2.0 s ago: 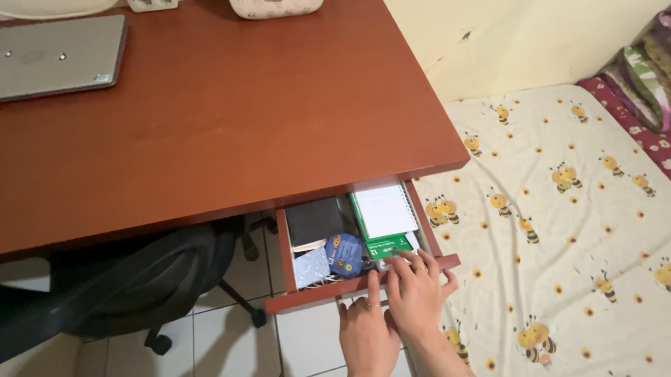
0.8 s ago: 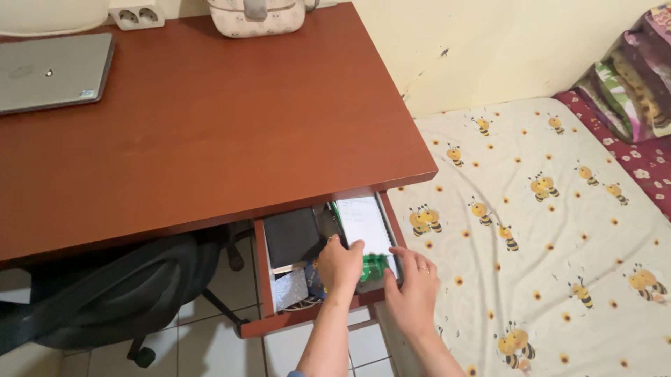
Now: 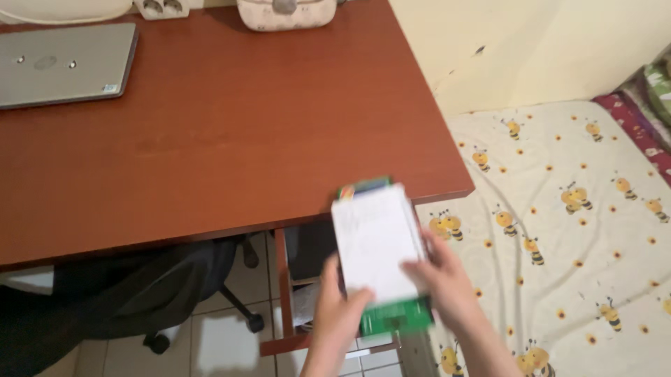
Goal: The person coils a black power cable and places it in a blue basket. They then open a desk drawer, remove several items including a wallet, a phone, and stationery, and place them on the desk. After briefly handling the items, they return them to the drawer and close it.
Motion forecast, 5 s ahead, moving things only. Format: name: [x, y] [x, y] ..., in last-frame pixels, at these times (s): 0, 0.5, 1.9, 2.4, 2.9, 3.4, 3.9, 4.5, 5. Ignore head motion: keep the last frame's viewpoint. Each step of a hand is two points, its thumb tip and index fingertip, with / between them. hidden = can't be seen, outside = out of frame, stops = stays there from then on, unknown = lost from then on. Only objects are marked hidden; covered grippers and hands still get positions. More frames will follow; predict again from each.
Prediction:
spiral notepad and green pencil box stack: [379, 251] [351, 172] [353, 152] stops
blue card box: [354, 252] [354, 252] [334, 274] [325, 157] [311, 134] stops
clear plastic packet with paper: hidden [398, 312] [381, 221] [368, 155] [371, 145] stops
black wallet: [309, 249] [309, 249] [309, 249] [309, 249] [309, 249] [320, 248] [345, 265] [286, 172] [273, 186]
light blue cartoon cards: [304, 304] [304, 304] [304, 304] [304, 304] [304, 304] [304, 304] [304, 304] [328, 298] [298, 245]
left hand: [366, 294]/[350, 256] [351, 210]/[320, 176] [331, 263]/[322, 259] [328, 165]/[303, 160] [313, 268]/[305, 265] [304, 273]/[297, 269] [305, 284]/[306, 274] [336, 306]/[331, 293] [331, 275]/[328, 272]
right hand: [408, 262]/[412, 228] [386, 199]/[400, 169] [407, 223]/[406, 224] [371, 164]/[391, 150] [356, 254]/[360, 241] [337, 253]/[351, 245] [377, 258]/[379, 255] [325, 186]/[331, 181] [358, 250]/[341, 256]

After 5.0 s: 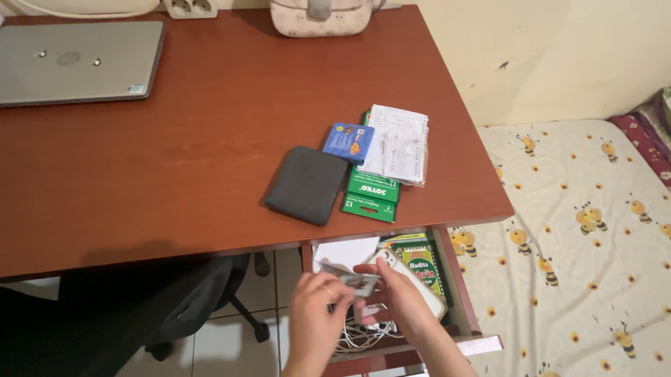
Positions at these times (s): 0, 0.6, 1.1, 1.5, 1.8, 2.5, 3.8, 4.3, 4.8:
blue card box: [348, 142] [347, 160] [365, 167] [416, 225] [423, 271] [403, 309] [403, 353] stops
light blue cartoon cards: [351, 281] [421, 249] [469, 237] [483, 245] [489, 281] [461, 308] [446, 324] [427, 340] [426, 309]
left hand: [351, 295]/[349, 292] [369, 192]/[355, 158] [372, 184]/[340, 150] [404, 251]/[379, 199] [411, 296]/[388, 243] [395, 302]/[368, 260] [410, 370]/[381, 301] [417, 367]/[382, 309] [420, 365]/[395, 317]
right hand: [378, 269]/[359, 274] [402, 256]/[412, 234] [427, 254]/[418, 238] [428, 252]/[413, 243] [424, 274]/[414, 270] [408, 298]/[404, 293] [427, 302]/[426, 299] [424, 313]/[425, 298] [446, 297]/[436, 290]

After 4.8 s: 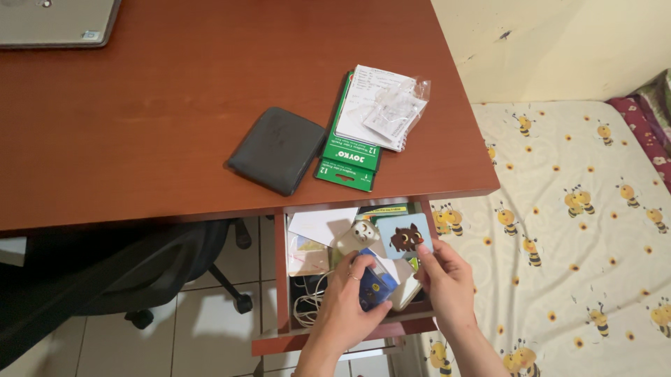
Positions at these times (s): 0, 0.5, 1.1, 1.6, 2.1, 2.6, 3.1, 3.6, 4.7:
blue card box: [375, 281] [376, 289] [374, 282] [368, 278] [367, 275] [367, 273] [371, 268] stops
light blue cartoon cards: [405, 236] [396, 259] [400, 248] [390, 252] [386, 259] [377, 265] hidden hidden hidden
left hand: [389, 305]/[372, 260] [384, 309]/[368, 247] [384, 305]/[360, 240] [384, 298]/[355, 236] [379, 300]/[352, 238] [386, 293]/[351, 229] [384, 291]/[363, 244] [384, 293]/[354, 236] [387, 295]/[356, 228]
right hand: [422, 249]/[414, 243] [406, 254]/[410, 232] [422, 247]/[415, 245] [400, 254]/[410, 253] [395, 264]/[398, 247] [383, 272]/[377, 264] [384, 268]/[385, 248] [382, 258]/[378, 243] [376, 260]/[373, 246]

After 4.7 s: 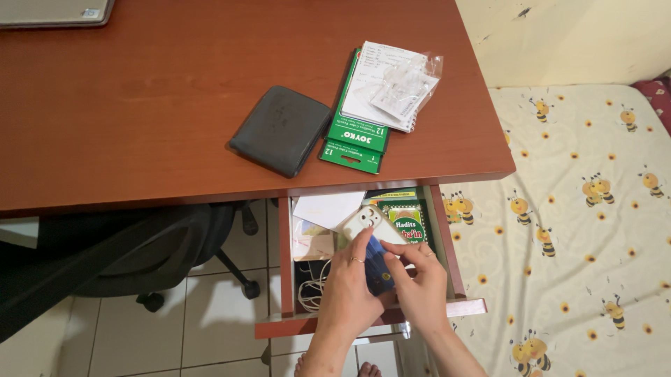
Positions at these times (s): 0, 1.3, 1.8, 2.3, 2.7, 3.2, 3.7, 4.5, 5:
blue card box: [379, 266] [373, 265] [378, 264] [379, 263] [382, 256] [363, 133] [360, 128] stops
white phone case: [377, 232] [377, 232] [377, 232] [377, 232] [377, 232] [377, 232] [384, 259] [422, 240] [398, 214]
white paper packet: [328, 208] [328, 208] [328, 208] [328, 208] [328, 208] [328, 208] [330, 213] [359, 226] [359, 262]
left hand: [399, 295]/[367, 226] [393, 291]/[377, 241] [389, 285]/[361, 227] [385, 284]/[373, 238] [395, 298]/[376, 225] [369, 171]/[352, 135] [361, 243]/[340, 206] [338, 222]/[329, 217] [325, 257]/[320, 253]
right hand: [388, 258]/[385, 243] [386, 264]/[386, 263] [392, 259]/[387, 240] [386, 252]/[383, 241] [393, 248]/[402, 231] [409, 189]/[405, 170] [398, 272]/[400, 244] [436, 249]/[434, 247] [406, 225]/[404, 228]

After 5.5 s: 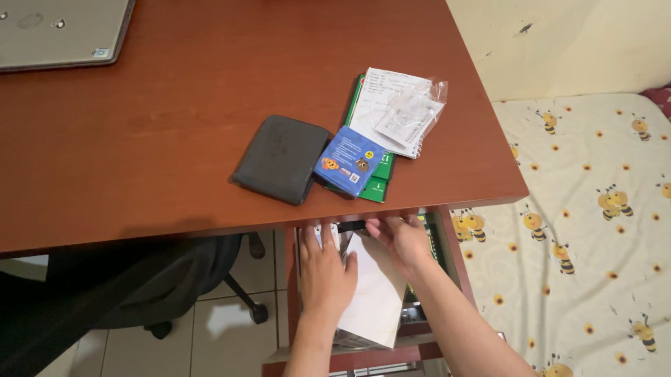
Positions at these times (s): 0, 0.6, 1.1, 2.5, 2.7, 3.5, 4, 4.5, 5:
white paper packet: [371, 293] [371, 293] [371, 293] [397, 246] [395, 247] [392, 246] [397, 245] stops
small spiral calendar: [315, 247] [310, 270] [307, 273] [310, 249] [307, 243] [302, 240] hidden hidden hidden
pink pack of highlighters: hidden hidden hidden [351, 265] [351, 265] [346, 262] [335, 262] [327, 256] [319, 247]
left hand: [352, 252]/[323, 220] [355, 224]/[340, 216] [352, 225]/[338, 219] [358, 284]/[335, 239] [322, 274]/[328, 228] [349, 272]/[327, 276] [327, 259]/[311, 252] [334, 293]/[314, 240] [360, 280]/[345, 262]
right hand: [390, 214]/[385, 208] [405, 231]/[409, 222] [396, 238]/[413, 212] [382, 307]/[372, 258] [387, 305]/[375, 254] [391, 300]/[376, 252] [387, 303]/[368, 263] stops

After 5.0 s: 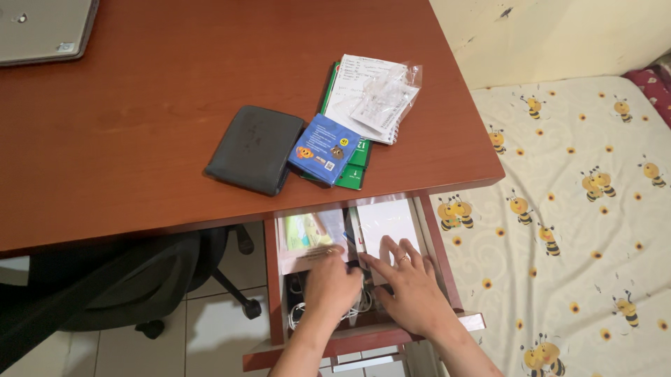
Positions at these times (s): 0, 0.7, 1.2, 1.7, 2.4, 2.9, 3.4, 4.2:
white paper packet: [389, 236] [389, 236] [390, 235] [403, 229] [412, 221] [406, 219] stops
pink pack of highlighters: [311, 239] [311, 242] [313, 240] [313, 240] [314, 239] [309, 245] [308, 248] [307, 264]
green Hadits booklet: hidden hidden hidden [384, 242] [401, 242] [396, 240] stops
left hand: [354, 273]/[339, 254] [365, 242]/[346, 216] [360, 244]/[354, 234] [378, 268]/[372, 232] [356, 232]/[350, 218] [348, 241]/[349, 236] [348, 237]/[342, 236] [347, 252]/[347, 244]
right hand: [378, 292]/[361, 253] [383, 294]/[370, 253] [381, 292]/[371, 250] [381, 289]/[386, 240] [398, 277]/[412, 246] [394, 273]/[408, 242] [393, 273]/[406, 243] [391, 275]/[403, 245]

